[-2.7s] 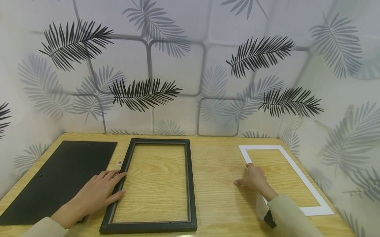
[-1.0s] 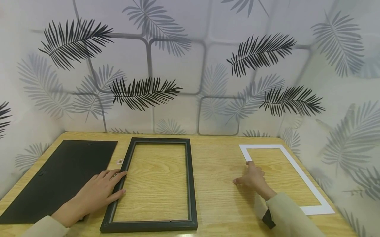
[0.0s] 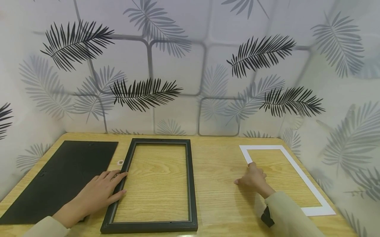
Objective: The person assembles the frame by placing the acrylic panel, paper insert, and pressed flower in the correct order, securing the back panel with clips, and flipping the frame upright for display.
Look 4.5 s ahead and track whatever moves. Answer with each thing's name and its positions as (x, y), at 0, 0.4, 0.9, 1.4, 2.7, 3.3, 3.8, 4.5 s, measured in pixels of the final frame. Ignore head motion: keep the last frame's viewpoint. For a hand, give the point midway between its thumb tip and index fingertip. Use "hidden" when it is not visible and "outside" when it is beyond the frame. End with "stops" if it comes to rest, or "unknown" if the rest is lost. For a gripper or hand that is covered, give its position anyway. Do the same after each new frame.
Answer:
clear acrylic panel: (226, 178) (226, 178) (226, 179) (226, 178) (226, 177) (228, 174) (229, 171) (221, 168)
right hand: (239, 170) (239, 168) (239, 168) (240, 167) (240, 164) (244, 161) (246, 157) (238, 155)

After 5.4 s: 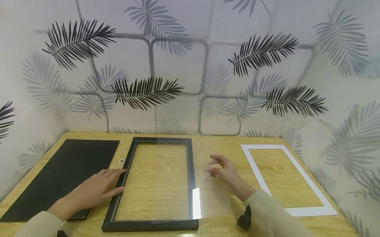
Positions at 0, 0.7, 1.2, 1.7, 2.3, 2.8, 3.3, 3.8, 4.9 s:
clear acrylic panel: (189, 174) (163, 176) (157, 177) stops
right hand: (209, 160) (193, 163) (185, 164) (184, 164) (184, 164) (184, 162) (184, 162) (186, 161) (188, 166)

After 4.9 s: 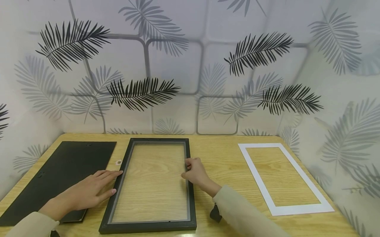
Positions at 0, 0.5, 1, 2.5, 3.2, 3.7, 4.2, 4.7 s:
right hand: (185, 166) (186, 162) (203, 158) (269, 157) (290, 164) (295, 169) (297, 171) (298, 171)

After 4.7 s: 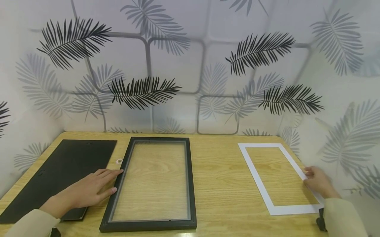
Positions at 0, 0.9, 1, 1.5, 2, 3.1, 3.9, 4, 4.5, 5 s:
white paper mat: (283, 176) (281, 177) (281, 177) (281, 177) (281, 177) (279, 173) (274, 168) (274, 168) (259, 165) (239, 166)
right hand: (298, 171) (297, 172) (297, 172) (297, 171) (298, 174) (293, 164) unknown

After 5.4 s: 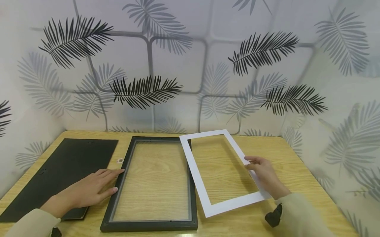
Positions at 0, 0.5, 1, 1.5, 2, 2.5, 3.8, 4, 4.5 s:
white paper mat: (223, 169) (196, 176) (172, 180) (162, 181) (159, 182) (157, 186) (155, 179) stops
right hand: (241, 159) (220, 163) (202, 168) (195, 172) (192, 176) (191, 179) (189, 176) (188, 174) (186, 172)

